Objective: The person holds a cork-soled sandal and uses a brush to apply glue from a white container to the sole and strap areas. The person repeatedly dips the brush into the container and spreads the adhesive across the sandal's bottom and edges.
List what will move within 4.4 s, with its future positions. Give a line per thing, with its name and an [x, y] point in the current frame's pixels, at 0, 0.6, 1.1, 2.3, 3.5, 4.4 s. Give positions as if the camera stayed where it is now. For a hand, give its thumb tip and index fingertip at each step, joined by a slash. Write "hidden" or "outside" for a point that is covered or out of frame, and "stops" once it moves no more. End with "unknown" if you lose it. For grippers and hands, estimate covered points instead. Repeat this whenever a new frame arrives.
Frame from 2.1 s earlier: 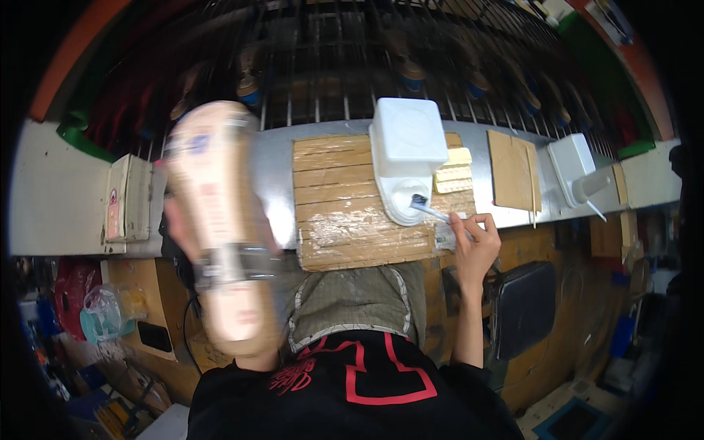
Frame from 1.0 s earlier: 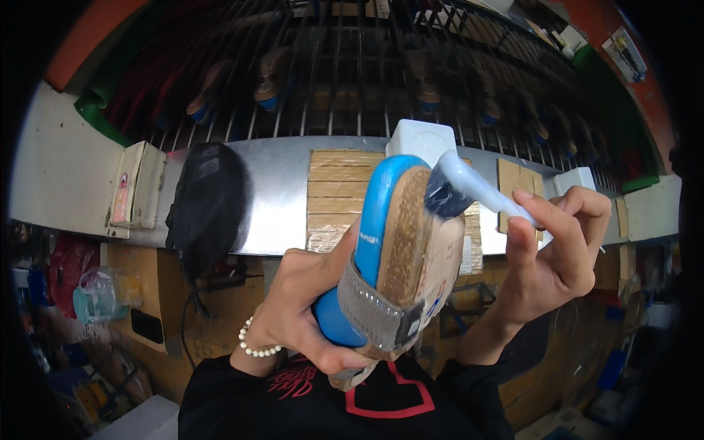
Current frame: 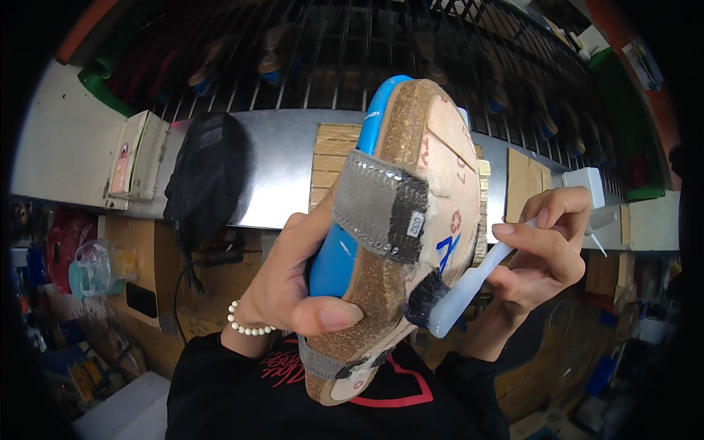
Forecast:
pale blue glue brush: [475, 277] [480, 284] [465, 294] [446, 318] [430, 303] [456, 207]
cork sandal on light blue last, blue mark on sole: [398, 236] [398, 242] [376, 212] [263, 182] [338, 204] [184, 75]
left hand: [362, 320]/[380, 184] [342, 293]/[381, 188] [287, 223]/[359, 130] [138, 203]/[179, 112] [222, 146]/[299, 123] [78, 162]/[101, 72]
right hand: [452, 287]/[500, 228] [473, 292]/[516, 219] [448, 305]/[499, 231] [428, 317]/[482, 264] [421, 315]/[446, 265] [462, 217]/[478, 212]

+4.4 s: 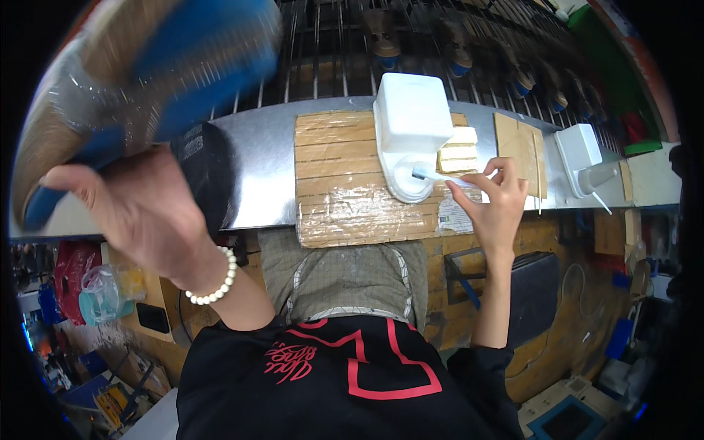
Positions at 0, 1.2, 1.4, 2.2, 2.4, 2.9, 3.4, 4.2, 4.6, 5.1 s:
pale blue glue brush: [445, 178] [458, 178] [503, 181] [457, 295] [485, 252] [445, 232] [465, 286] [409, 297] [408, 285] [421, 297]
cork sandal on light blue last, blue mark on sole: [143, 93] [355, 182] [377, 194] [356, 178] [356, 179] [338, 167] [352, 185] [294, 165] [283, 177] [307, 204]
left hand: [59, 191]/[71, 108] [289, 299]/[234, 97] [309, 307]/[199, 103] [190, 193]/[207, 37] [314, 176]/[203, 66] [371, 138]/[248, 91] [381, 129]/[260, 85] [317, 140]/[194, 104] [319, 155]/[210, 106] [355, 216]/[266, 140]
right hand: [454, 188]/[470, 181] [428, 208]/[499, 148] [494, 195]/[544, 132] [437, 300]/[498, 223] [455, 217]/[497, 165] [424, 247]/[471, 193] [432, 262]/[484, 201] [401, 294]/[445, 245] [395, 288]/[438, 239] [410, 294]/[443, 248]

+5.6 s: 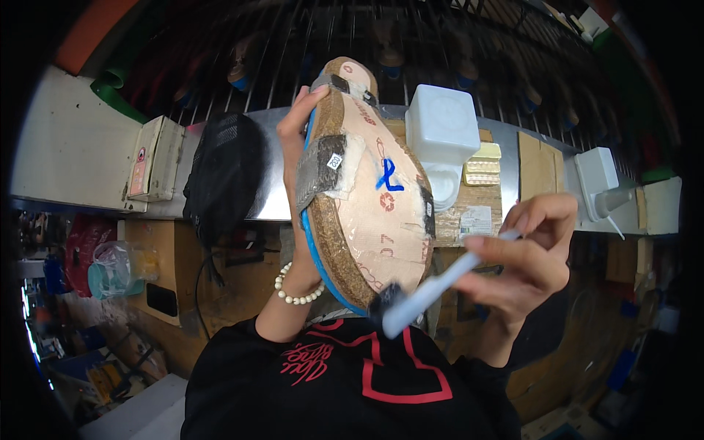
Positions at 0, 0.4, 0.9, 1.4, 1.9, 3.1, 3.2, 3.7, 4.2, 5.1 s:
pale blue glue brush: [442, 282] [455, 279] [418, 179] [567, 164] [563, 188] [465, 202] [471, 192] [467, 207] [463, 219] [501, 197]
cork sandal on light blue last, blue mark on sole: [365, 187] [365, 187] [354, 196] [290, 93] [296, 59] stops
cork sandal on blue last, stamped 507: [389, 46] [389, 46] [389, 46] [389, 46] [389, 46] [264, 93] [226, 103] [232, 157] [379, 172] [418, 199]
left hand: [384, 169]/[321, 99] [378, 168]/[315, 102] [389, 178]/[320, 111] [277, 100]/[305, 84] [267, 79]/[293, 77] [177, 83]/[278, 37] [156, 102]/[249, 49] [152, 200]/[234, 115] [392, 287]/[389, 154] [383, 351]/[409, 168]
right hand: [438, 285]/[479, 240] [431, 268]/[471, 219] [434, 200]/[457, 168] [550, 179]/[551, 178] [550, 199]/[548, 200] [476, 210]/[483, 197] [476, 204]/[484, 195] [481, 211]/[489, 213] [459, 248]/[496, 187] [498, 199]/[532, 157]

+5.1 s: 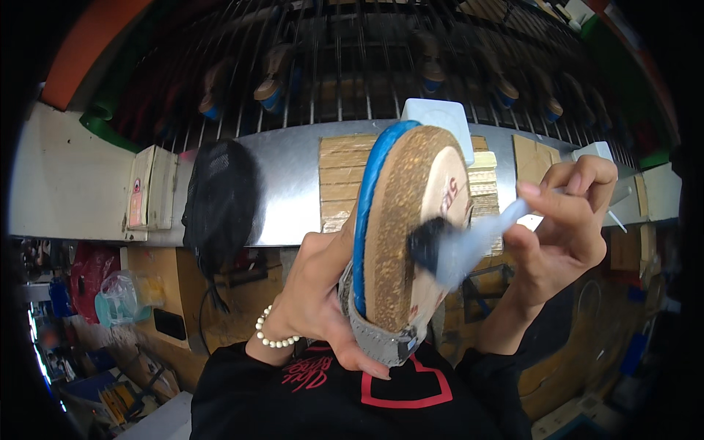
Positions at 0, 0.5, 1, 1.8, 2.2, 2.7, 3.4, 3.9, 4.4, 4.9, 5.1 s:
pale blue glue brush: [489, 231] [481, 297] [470, 257] [458, 311] [476, 279] [462, 220] [449, 317] [449, 296] [429, 299] [429, 297] [463, 209]
cork sandal on blue last, stamped 507: [405, 236] [416, 242] [393, 242] [379, 246] [330, 248] [262, 192] [267, 205] [297, 211] [327, 237] [320, 224] [221, 141]
left hand: [380, 378]/[396, 201] [372, 399]/[419, 205] [340, 348]/[393, 183] [262, 239]/[365, 171] [213, 198]/[318, 143] [161, 205]/[217, 139] [204, 238]/[143, 214] [212, 163]/[221, 124] [253, 181]/[276, 138] [234, 158]/[273, 121] [123, 200]/[141, 146]
right hand: [486, 235]/[523, 184] [466, 310]/[507, 242] [461, 278]/[500, 211] [450, 318]/[484, 256] [463, 277]/[485, 235] [474, 225]/[486, 218] [431, 325]/[467, 258] [436, 300]/[463, 250] [425, 306]/[441, 254] [434, 307]/[446, 263] [469, 223]/[484, 210]

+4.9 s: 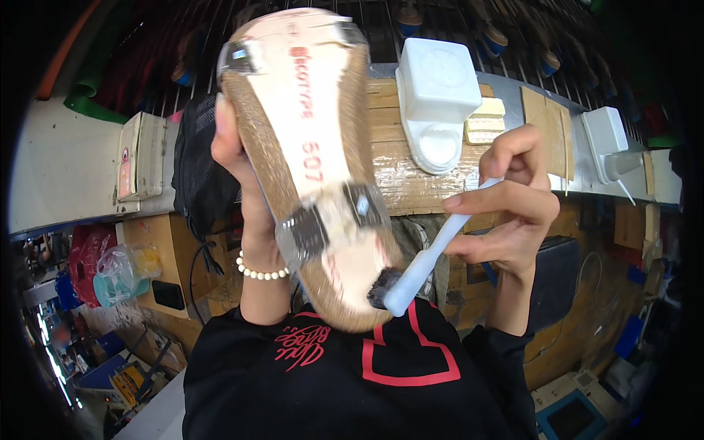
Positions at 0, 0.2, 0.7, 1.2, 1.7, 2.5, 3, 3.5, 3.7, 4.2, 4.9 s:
pale blue glue brush: [438, 247] [472, 155] [470, 165] [455, 191] [540, 169] [488, 274] [466, 249] [452, 268] [452, 238] [446, 269] [445, 256]
cork sandal on blue last, stamped 507: [310, 165] [196, 79] [125, 147] [355, 126] [402, 161] [363, 165] [338, 143] [340, 151] [314, 145] [287, 140] [318, 169]
left hand: [210, 94]/[257, 59] [93, 157]/[112, 99] [153, 112]/[95, 98] [281, 164]/[226, 38] [268, 262]/[246, 17] [341, 83]/[196, 56] [297, 70]/[215, 54] [333, 78]/[212, 49] [327, 73]/[180, 56] [257, 67]/[173, 66] [292, 74]/[254, 41]
right hand: [443, 259]/[457, 207] [478, 170]/[494, 157] [481, 170]/[496, 169] [449, 218]/[501, 150] [540, 174]/[588, 99] [469, 280]/[531, 188] [440, 251]/[481, 188] [428, 260]/[472, 200] [429, 255]/[477, 193] [408, 275]/[449, 217] [429, 261]/[466, 205]

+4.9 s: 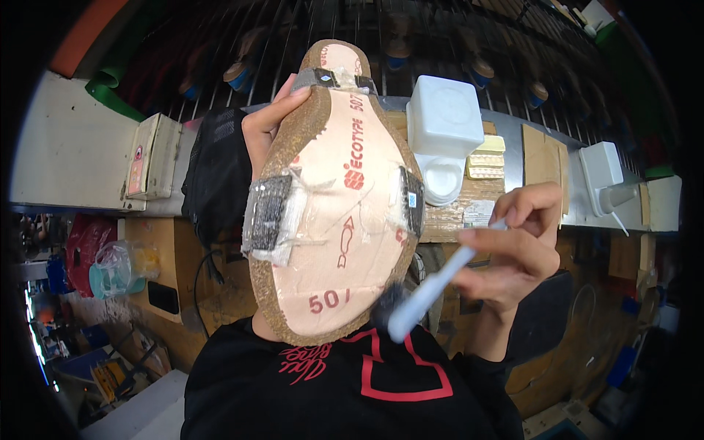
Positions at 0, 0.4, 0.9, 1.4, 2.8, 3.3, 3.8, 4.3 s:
pale blue glue brush: [442, 277] [431, 243] [568, 172] [558, 190] [465, 186] [495, 202] [475, 178] [519, 197]
cork sandal on blue last, stamped 507: [332, 192] [346, 187] [260, 93] [303, 39] [296, 33] stops
cork sandal on dark blue last, buckled strap: [397, 40] [397, 40] [397, 40] [397, 40] [187, 135] [335, 160] [390, 175] [414, 206]
left hand: [322, 104]/[286, 66] [357, 139]/[315, 91] [239, 109]/[288, 79] [284, 45]/[297, 44] [158, 147]/[223, 72] [280, 192]/[323, 140] [371, 301]/[366, 148] [374, 342]/[394, 170]
right hand: [428, 282]/[464, 232] [438, 248]/[471, 211] [558, 186]/[551, 193] [550, 199]/[543, 204] [472, 197]/[482, 188] [504, 204]/[516, 191] [468, 211]/[531, 159] [496, 202]/[554, 152]

